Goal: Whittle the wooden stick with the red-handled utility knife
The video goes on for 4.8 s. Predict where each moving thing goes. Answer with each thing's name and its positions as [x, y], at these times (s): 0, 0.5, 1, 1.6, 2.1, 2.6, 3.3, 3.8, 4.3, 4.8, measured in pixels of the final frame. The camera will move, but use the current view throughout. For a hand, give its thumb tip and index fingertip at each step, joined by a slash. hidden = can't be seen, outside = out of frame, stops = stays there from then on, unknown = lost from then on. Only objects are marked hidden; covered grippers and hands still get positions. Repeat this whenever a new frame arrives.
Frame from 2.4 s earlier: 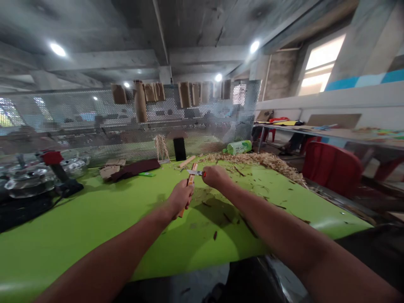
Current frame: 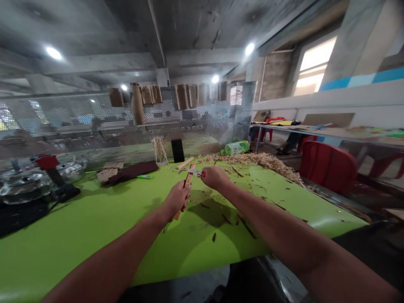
wooden stick: [186, 186] [188, 185] [203, 189] [186, 187] [187, 188] [189, 186] [186, 186] [188, 187] [197, 191] [187, 185]
red-handled utility knife: [202, 174] [205, 172] [241, 163] [204, 171] [204, 172] [205, 171] [210, 167] [205, 171] [222, 163] [214, 164]
left hand: [192, 186]/[190, 190] [192, 187]/[191, 191] [202, 193]/[203, 194] [192, 186]/[192, 189] [194, 187]/[193, 190] [194, 187]/[192, 192] [191, 186]/[192, 188] [193, 187]/[193, 190] [201, 194]/[201, 195] [193, 187]/[193, 187]
right hand: [204, 174]/[205, 176] [206, 171]/[207, 173] [236, 164]/[237, 166] [204, 172]/[205, 173] [204, 172]/[205, 173] [204, 170]/[206, 171] [210, 168]/[211, 169] [206, 171]/[207, 172] [226, 165]/[227, 167] [213, 167]/[211, 168]

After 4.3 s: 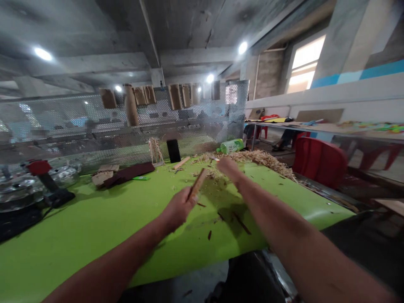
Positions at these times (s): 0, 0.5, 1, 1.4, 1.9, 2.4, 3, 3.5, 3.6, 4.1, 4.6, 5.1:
wooden stick: [194, 191] [184, 186] [179, 184] [182, 181] [185, 182] [183, 182] [184, 183] [193, 186] [189, 184] stops
red-handled utility knife: [218, 162] [211, 164] [193, 180] [193, 179] [198, 177] [207, 166] [196, 179] [226, 159] [219, 158] [198, 176] [206, 169] [200, 173]
left hand: [198, 194]/[198, 195] [190, 187]/[190, 188] [186, 185]/[184, 182] [189, 185]/[186, 183] [191, 187]/[190, 181] [190, 186]/[189, 177] [190, 186]/[190, 183] [198, 192]/[198, 181] [195, 189]/[194, 179] stops
right hand: [222, 165]/[223, 167] [209, 167]/[208, 168] [195, 181]/[196, 182] [194, 180]/[195, 182] [199, 174]/[200, 176] [207, 169]/[207, 170] [196, 178]/[198, 180] [226, 163]/[226, 165] [220, 164]/[220, 165] [198, 176]/[200, 179] [208, 168]/[209, 170] [203, 172]/[204, 174]

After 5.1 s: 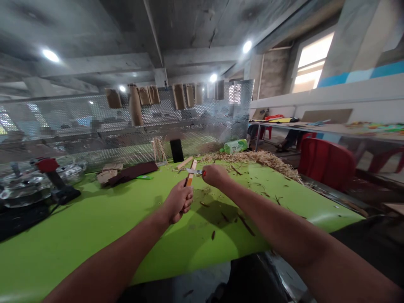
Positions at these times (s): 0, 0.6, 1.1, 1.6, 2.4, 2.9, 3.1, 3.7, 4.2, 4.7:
wooden stick: [189, 183] [194, 184] [189, 182] [191, 182] [191, 183] [184, 175] [176, 166] [178, 178] [182, 178] [193, 181]
red-handled utility knife: [203, 173] [224, 158] [201, 174] [204, 172] [222, 162] [215, 166] [207, 171] [199, 173] [192, 182] hidden
left hand: [195, 188]/[194, 180] [199, 191]/[198, 180] [194, 187]/[193, 178] [195, 187]/[194, 178] [195, 190]/[195, 179] [168, 166]/[181, 169] [166, 167]/[167, 160] [184, 183]/[182, 177] [190, 186]/[186, 183] [199, 192]/[198, 182]
right hand: [205, 171]/[207, 173] [227, 161]/[226, 162] [201, 174]/[203, 176] [203, 173]/[205, 174] [212, 156]/[217, 163] [205, 163]/[209, 168] [196, 172]/[199, 173] [190, 176]/[197, 181] [195, 185]/[194, 186] unknown

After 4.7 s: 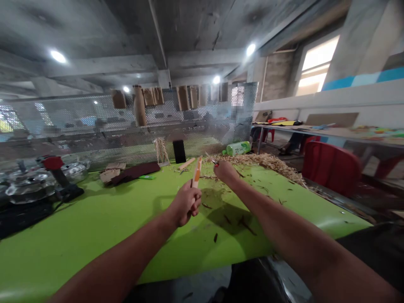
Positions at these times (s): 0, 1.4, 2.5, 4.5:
red-handled utility knife: hidden [202, 176] [213, 167] [220, 165]

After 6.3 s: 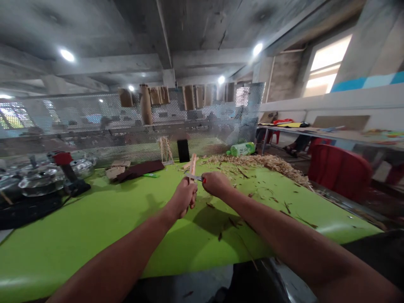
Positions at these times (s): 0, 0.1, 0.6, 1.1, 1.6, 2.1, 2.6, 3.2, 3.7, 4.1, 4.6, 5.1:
wooden stick: [191, 179] [191, 179] [194, 181] [218, 194] [199, 185] [192, 189] [190, 186] [191, 192] [191, 188] [202, 194] [191, 188] [213, 202]
red-handled utility knife: [203, 178] [202, 179] [205, 178] [236, 162] [224, 168] [214, 168] [201, 179] [222, 164] [202, 179] [234, 161] [203, 177] [228, 164]
left hand: [198, 187]/[196, 183] [199, 187]/[196, 184] [201, 187]/[201, 183] [214, 200]/[214, 191] [205, 192]/[206, 186] [199, 184]/[199, 181] [198, 183]/[195, 183] [200, 188]/[200, 184] [198, 185]/[197, 185] [210, 193]/[208, 185] [198, 187]/[198, 186] [216, 200]/[216, 192]
right hand: [205, 180]/[204, 183] [205, 180]/[204, 183] [206, 178]/[207, 179] [235, 168]/[234, 169] [215, 159]/[213, 164] [206, 168]/[206, 173] [204, 180]/[203, 182] [223, 167]/[221, 168] [204, 180]/[204, 181] [234, 166]/[232, 167] [206, 177]/[205, 180] [227, 169]/[227, 170]

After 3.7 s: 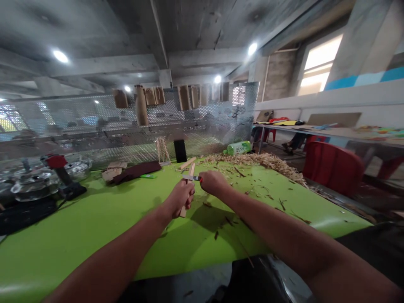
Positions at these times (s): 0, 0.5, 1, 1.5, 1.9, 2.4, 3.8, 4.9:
wooden stick: [188, 188] [199, 193] [188, 188] [210, 201] [190, 189] [203, 194] stops
red-handled utility knife: [199, 178] [230, 160] [200, 177] [225, 163] [210, 168] [222, 163] [220, 164] [215, 166]
left hand: [195, 185]/[194, 185] [207, 193]/[205, 185] [195, 186]/[195, 186] [213, 199]/[213, 191] [198, 188]/[198, 183] [206, 191]/[206, 185] stops
right hand: [201, 179]/[201, 181] [231, 165]/[229, 166] [203, 177]/[202, 179] [224, 168]/[224, 170] [210, 169]/[208, 170] [222, 168]/[221, 168] [221, 169]/[220, 170] unknown

